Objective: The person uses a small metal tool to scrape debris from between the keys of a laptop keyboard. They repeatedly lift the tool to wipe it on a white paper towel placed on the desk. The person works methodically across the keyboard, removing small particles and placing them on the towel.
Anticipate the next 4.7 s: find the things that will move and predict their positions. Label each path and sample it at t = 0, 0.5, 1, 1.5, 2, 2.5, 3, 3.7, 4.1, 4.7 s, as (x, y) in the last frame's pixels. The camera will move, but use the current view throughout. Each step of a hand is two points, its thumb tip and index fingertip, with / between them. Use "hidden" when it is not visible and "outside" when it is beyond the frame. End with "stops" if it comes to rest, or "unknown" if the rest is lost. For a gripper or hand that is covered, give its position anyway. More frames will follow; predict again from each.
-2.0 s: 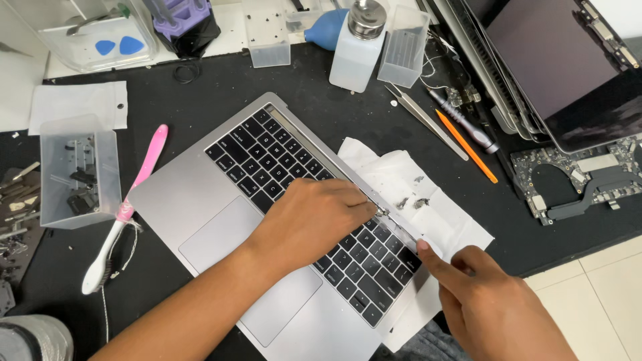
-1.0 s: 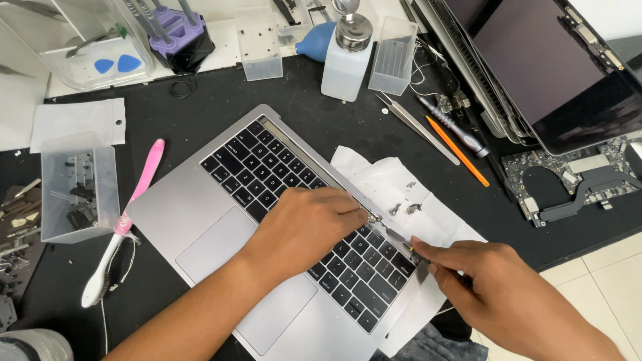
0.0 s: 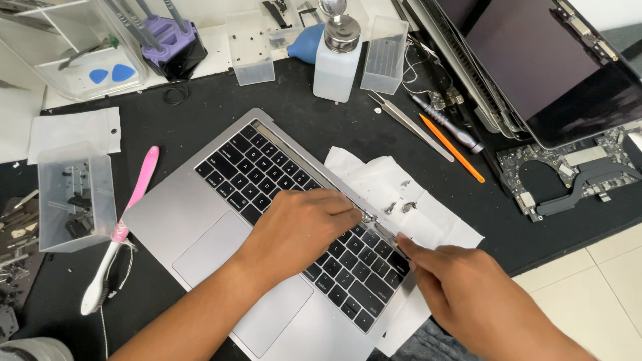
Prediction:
yellow and black metal scraper tool: (401, 248) (401, 246) (407, 249) (395, 237) (392, 238) (395, 241) (383, 234) (379, 233) (384, 234) (398, 240)
left hand: (333, 216)/(351, 221) (330, 213)/(346, 222) (328, 214)/(343, 223) (331, 214)/(346, 222) (327, 214)/(343, 225) (318, 221)/(356, 216) (321, 221)/(353, 218) (332, 221)/(355, 219) stops
right hand: (422, 276)/(400, 240) (428, 278)/(405, 247) (446, 282)/(417, 247) (421, 273)/(398, 237) (422, 267)/(396, 236) (416, 257)/(391, 230) (405, 257)/(384, 226) (406, 256)/(379, 223) (407, 247)/(381, 217) (401, 248)/(398, 258)

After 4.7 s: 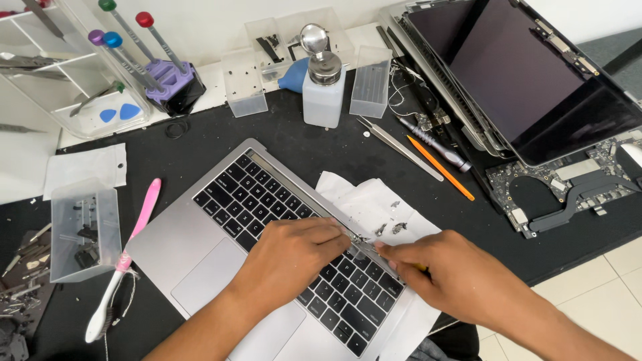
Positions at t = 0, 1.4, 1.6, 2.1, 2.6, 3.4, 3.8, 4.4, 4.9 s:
yellow and black metal scraper tool: (391, 261) (397, 260) (392, 262) (378, 257) (395, 256) (437, 262) (453, 272) (448, 261) (445, 260)
left hand: (326, 244)/(347, 242) (322, 244)/(347, 240) (324, 244)/(345, 243) (324, 244)/(349, 241) (319, 243)/(348, 243) (327, 241)/(348, 242) (319, 239)/(345, 240) (347, 257)/(345, 245) (348, 259)/(342, 239)
right hand: (394, 268)/(392, 278) (394, 266)/(373, 249) (391, 267)/(371, 256) (393, 265)/(372, 249) (387, 259)/(368, 253) (430, 274)/(413, 262) (427, 283)/(429, 297) (431, 279)/(423, 268) (430, 281)/(421, 264)

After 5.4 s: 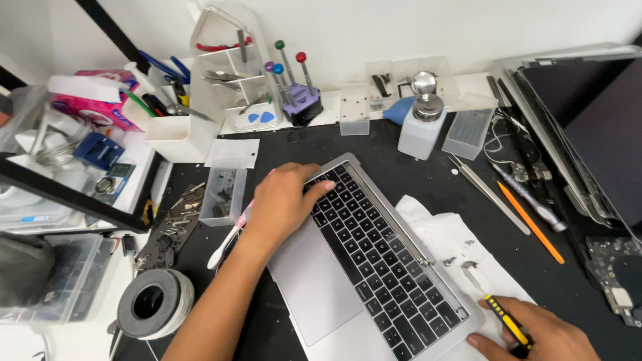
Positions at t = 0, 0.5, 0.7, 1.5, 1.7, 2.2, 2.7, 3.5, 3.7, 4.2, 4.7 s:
yellow and black metal scraper tool: (501, 312) (499, 312) (510, 309) (524, 316) (523, 314) (519, 310) (517, 316) (514, 311) (519, 295) (503, 240) (468, 231)
left hand: (331, 181)/(320, 171) (334, 176)/(319, 166) (337, 176)/(318, 184) (395, 125)/(406, 99) (395, 120)/(401, 95) (390, 130)/(394, 104) (393, 236)/(400, 220) (387, 249)/(408, 251) (385, 247)/(402, 252) (395, 248)/(405, 249) (390, 252)/(397, 256)
right hand: (473, 343)/(486, 300) (478, 342)/(482, 303) (493, 327)/(495, 291) (496, 335)/(496, 302) (496, 331)/(496, 299) (495, 328)/(492, 298) (498, 336)/(493, 300) (510, 333)/(499, 303) (519, 313)/(507, 288) (506, 256)/(493, 237) (452, 249)/(447, 231)

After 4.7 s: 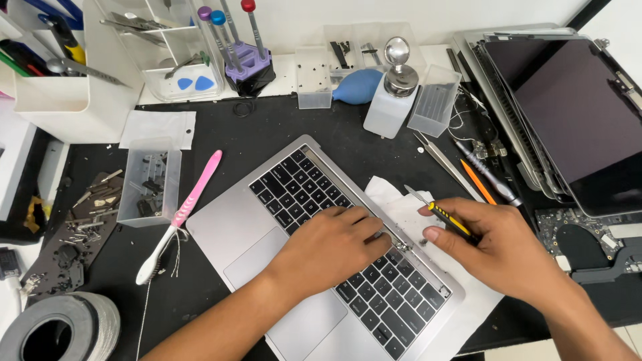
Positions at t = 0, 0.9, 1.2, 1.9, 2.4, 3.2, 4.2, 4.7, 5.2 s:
yellow and black metal scraper tool: (444, 216) (451, 90) (451, 99) (444, 272) (424, 268) (422, 268) (414, 264) stops
left hand: (363, 241)/(371, 246) (357, 240)/(372, 244) (358, 243)/(373, 246) (360, 238)/(371, 243) (357, 238)/(377, 243) (359, 239)/(376, 242) (365, 244)/(382, 241) stops
right hand: (429, 236)/(422, 216) (445, 94)/(440, 88) (446, 101)/(442, 89) (466, 297)/(448, 265) (443, 289)/(430, 263) (440, 288)/(429, 263) (437, 295)/(423, 263) (453, 290)/(424, 257) (455, 289)/(423, 252)

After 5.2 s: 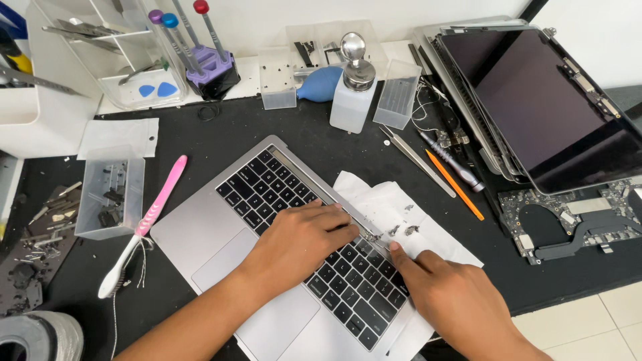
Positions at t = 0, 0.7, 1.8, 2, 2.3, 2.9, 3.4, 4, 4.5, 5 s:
yellow and black metal scraper tool: (386, 252) (389, 254) (391, 253) (393, 251) (394, 249) (385, 249) (381, 247) (399, 244) (423, 238) (423, 235)
right hand: (428, 277)/(395, 243) (405, 272)/(394, 251) (401, 266)/(389, 242) (401, 264)/(385, 228) (398, 259)/(376, 229) (394, 259)/(373, 235) (396, 258)/(371, 237) (408, 253)/(382, 225) (421, 247)/(394, 210) (425, 245)/(398, 217)

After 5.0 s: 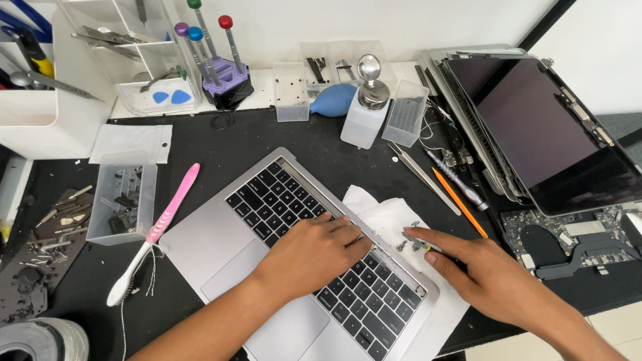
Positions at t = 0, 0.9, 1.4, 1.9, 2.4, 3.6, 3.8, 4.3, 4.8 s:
yellow and black metal scraper tool: (430, 250) (430, 250) (430, 248) (431, 251) (427, 251) (430, 248) (431, 249) (460, 254) (442, 236)
right hand: (433, 259)/(406, 231) (430, 262)/(407, 229) (431, 257)/(407, 231) (431, 260)/(421, 243) (433, 261)/(405, 236) (442, 259)/(416, 237) (443, 261)/(415, 233) (444, 264)/(424, 242) (419, 253)/(429, 255)

